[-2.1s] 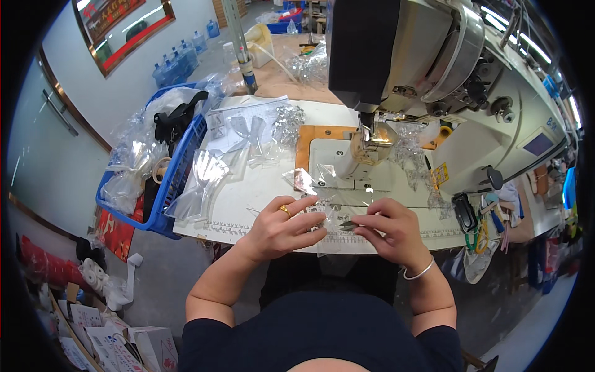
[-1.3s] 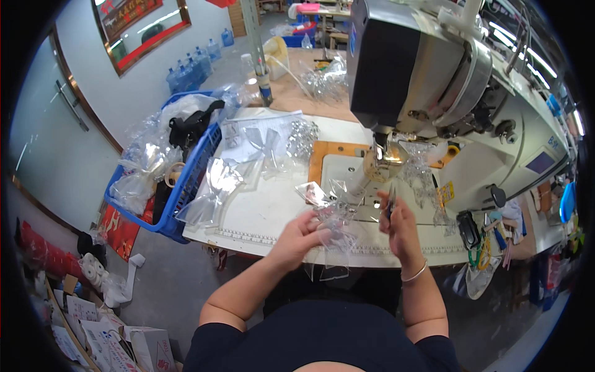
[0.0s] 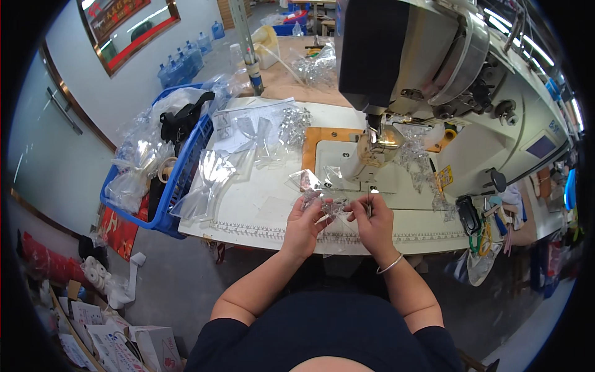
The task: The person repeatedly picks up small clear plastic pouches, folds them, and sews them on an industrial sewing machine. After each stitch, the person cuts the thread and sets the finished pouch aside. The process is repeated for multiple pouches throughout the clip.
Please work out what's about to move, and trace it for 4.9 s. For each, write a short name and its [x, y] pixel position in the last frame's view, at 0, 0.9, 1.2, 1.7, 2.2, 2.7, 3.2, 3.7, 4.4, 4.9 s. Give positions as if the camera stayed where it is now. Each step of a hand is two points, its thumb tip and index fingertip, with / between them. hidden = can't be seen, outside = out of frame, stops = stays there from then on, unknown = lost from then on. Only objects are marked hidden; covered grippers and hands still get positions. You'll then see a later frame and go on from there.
thread snips: [370, 205] [375, 200] [377, 199] [368, 202] [363, 199] [373, 189] [370, 187] [363, 192] [344, 178] [342, 187]
clear plastic bow with rhinestones: [335, 207] [343, 222] [346, 209] [341, 214] [338, 215] [338, 204] [336, 202] [329, 195] [329, 206] [327, 207]
left hand: [315, 200]/[318, 194] [333, 215]/[336, 205] [343, 222]/[342, 204] [334, 198]/[343, 201] [332, 195]/[341, 204] [342, 213]/[341, 205] [336, 206]/[338, 195] [322, 195]/[322, 186] [325, 204]/[323, 194] [324, 207]/[323, 198]
right hand: [352, 206]/[357, 204] [361, 208]/[354, 207] [354, 209]/[361, 193] [348, 212]/[359, 196] [348, 213]/[353, 196] [366, 190]/[358, 180] [353, 189]/[355, 179] [357, 190]/[343, 195] [332, 191]/[336, 184] [332, 196]/[339, 192]

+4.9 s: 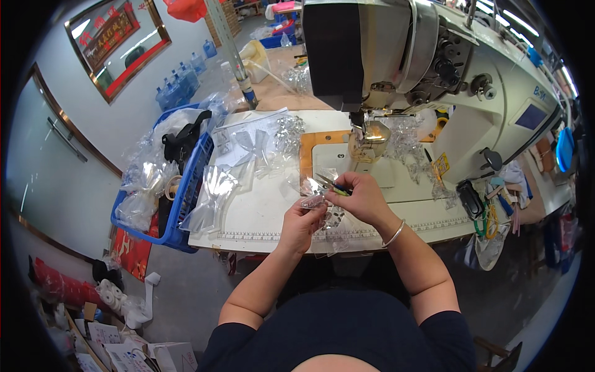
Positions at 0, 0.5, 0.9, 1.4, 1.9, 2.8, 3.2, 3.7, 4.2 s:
thread snips: [336, 186] [335, 187] [349, 190] [395, 197] stops
clear plastic bow with rhinestones: [325, 207] [323, 212] [322, 211] [333, 208] [327, 201] [358, 167] [353, 155] [357, 152] [361, 139]
left hand: [323, 207]/[321, 199] [321, 211]/[319, 201] [318, 214]/[317, 203] [319, 205]/[326, 200] [320, 204]/[327, 201] [352, 174]/[355, 160] [345, 157]/[358, 146] [343, 150]/[347, 152] [351, 131]/[346, 126]
right hand: [328, 195]/[335, 191] [325, 201]/[325, 194] [345, 198]/[347, 191] [336, 240]/[345, 206] [338, 209]/[335, 205] [376, 164]/[379, 153] [370, 156]/[374, 146] [372, 151]/[378, 151] [373, 135]/[377, 132]

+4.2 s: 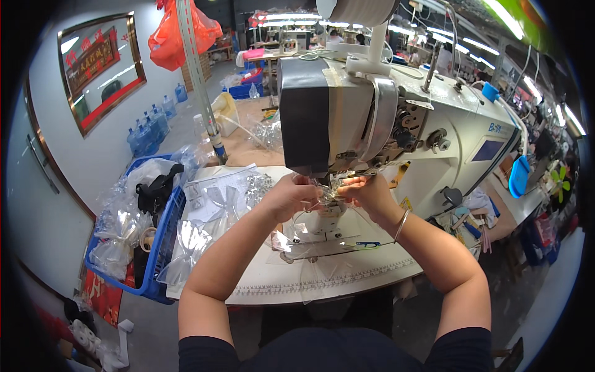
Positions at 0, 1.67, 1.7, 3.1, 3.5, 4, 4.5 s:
thread snips: [364, 245] [364, 245] [364, 245] [348, 242] [316, 275] [314, 266] [311, 263]
clear plastic bow with rhinestones: [328, 195] [295, 179] [285, 175] [281, 250] [299, 275] stops
left hand: [320, 189]/[314, 184] [294, 165]/[293, 164] [284, 165]/[282, 164] [273, 268]/[278, 269] [295, 279]/[304, 274] [295, 281]/[300, 284] [296, 282]/[301, 284]
right hand: [339, 191]/[343, 188] [358, 173]/[356, 175] [362, 179]/[361, 180] [339, 250]/[344, 230] [308, 274]/[305, 265] [328, 274]/[328, 260] [324, 268]/[325, 258]

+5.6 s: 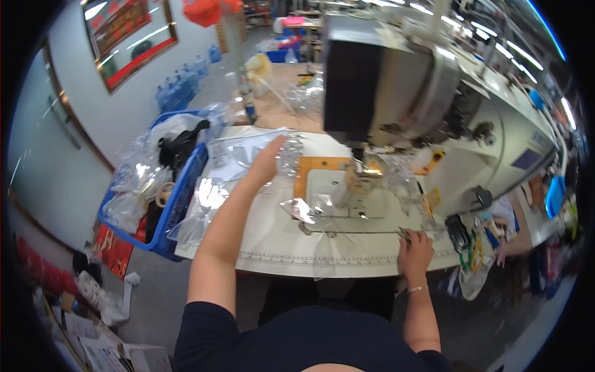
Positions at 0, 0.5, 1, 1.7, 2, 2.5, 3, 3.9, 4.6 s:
clear plastic bow piece: [329, 249] [329, 249] [329, 249] [329, 249] [329, 249] [329, 249] [329, 249] [329, 249] [324, 263]
silver rhinestone ornament: hidden [400, 178] [398, 208] [393, 225] [393, 225] [393, 225] [362, 226] [340, 232] [320, 253]
thin clear plastic strip: hidden hidden hidden [318, 245] [327, 235] [292, 256] [338, 245] [317, 235] [306, 267]
left hand: [272, 159]/[286, 139] [322, 239]/[327, 228] [323, 224]/[315, 209] [321, 253]/[321, 239] [322, 234]/[325, 223] [289, 222]/[294, 221] [337, 248]/[341, 242] [301, 238]/[306, 235] [315, 245]/[320, 242]
right hand: [404, 240]/[410, 231] [399, 189]/[399, 184] [405, 198]/[407, 199] [336, 215]/[335, 212] [336, 223]/[336, 225] [400, 217]/[401, 205] [367, 213]/[371, 213] [339, 224]/[345, 216] [331, 253]/[323, 243]

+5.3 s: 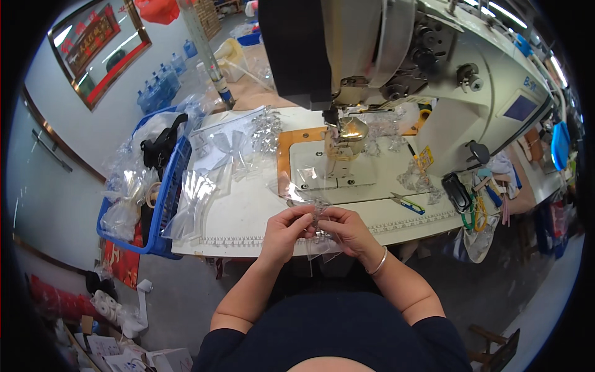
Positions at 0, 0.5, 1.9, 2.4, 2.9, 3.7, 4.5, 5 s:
silver rhinestone ornament: [320, 221] [313, 222] [307, 221] [305, 223] [311, 222] [319, 222] [311, 229] [294, 232]
thin clear plastic strip: [311, 246] [322, 243] [324, 244] [324, 246] [326, 239] hidden hidden hidden
left hand: [308, 217]/[313, 208] [313, 224]/[313, 210] [316, 222]/[314, 214] [315, 223]/[314, 217] [317, 228]/[317, 226] [311, 229]/[310, 227] [303, 227]/[307, 225] [320, 233]/[322, 219]
right hand: [322, 221]/[316, 213] [325, 222]/[320, 214] [328, 221]/[323, 216] [327, 223]/[320, 217] [326, 203]/[322, 203] [321, 204]/[320, 207] [322, 240]/[321, 237] [326, 236]/[328, 234]

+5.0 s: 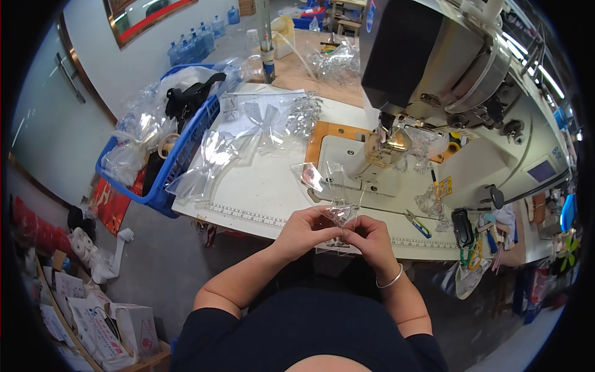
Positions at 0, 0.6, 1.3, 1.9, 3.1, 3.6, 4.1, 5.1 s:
clear plastic bow piece: [339, 229] [338, 231] [336, 231] [326, 222] [328, 227] [326, 226] [332, 225] [334, 230]
silver rhinestone ornament: [340, 221] [341, 223] [338, 222] [326, 228] [327, 232] [326, 232] [331, 231] [339, 230]
left hand: [338, 229]/[342, 216] [332, 242]/[339, 211] [333, 238]/[336, 211] [322, 230]/[324, 221] [323, 234]/[327, 224] [325, 233]/[328, 223] [332, 231]/[334, 215] [324, 230]/[327, 232]
right hand: [341, 233]/[343, 232] [346, 232]/[344, 230] [341, 232]/[342, 229] [334, 230]/[346, 208] [328, 226]/[329, 220] [327, 225]/[331, 220] [338, 225]/[341, 217] [346, 236]/[343, 231]

